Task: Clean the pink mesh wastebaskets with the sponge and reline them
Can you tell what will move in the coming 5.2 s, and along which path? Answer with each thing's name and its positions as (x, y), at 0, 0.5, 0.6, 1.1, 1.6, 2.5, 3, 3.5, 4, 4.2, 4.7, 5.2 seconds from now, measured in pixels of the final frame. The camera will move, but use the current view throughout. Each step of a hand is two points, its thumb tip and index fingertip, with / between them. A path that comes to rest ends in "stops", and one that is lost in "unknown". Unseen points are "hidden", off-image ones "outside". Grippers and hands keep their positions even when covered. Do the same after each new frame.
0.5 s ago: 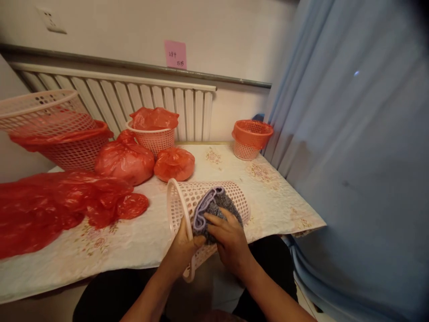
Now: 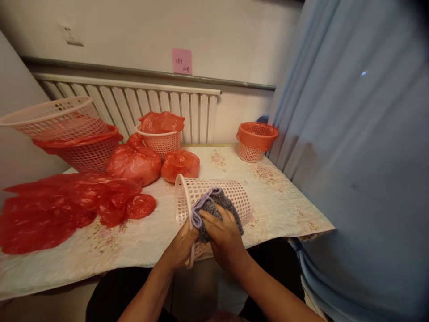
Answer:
pink mesh wastebasket: (208, 210) (207, 216) (209, 215) (208, 215) (206, 223) (206, 212) (200, 212) (202, 216) (205, 219) (206, 218) (204, 215) hidden
gray sponge cloth with purple trim: (215, 212) (220, 189) (235, 188) (216, 211) (219, 190) (246, 190) (208, 216) (206, 197) (229, 192) (244, 191) (210, 215) (209, 196)
left hand: (198, 224)/(199, 205) (205, 234)/(206, 216) (207, 238)/(208, 219) (212, 242)/(215, 226) (219, 263)/(223, 246) (207, 235)/(203, 210) (213, 241)/(211, 219) unknown
right hand: (212, 231)/(198, 221) (226, 207)/(212, 192) (238, 204)/(227, 188) (225, 236)/(207, 218) (224, 211)/(209, 196) (246, 204)/(239, 190) (214, 240)/(198, 228) (211, 223)/(190, 206) (233, 214)/(220, 198) (246, 206)/(237, 191) (213, 241)/(195, 228) (213, 221)/(193, 204)

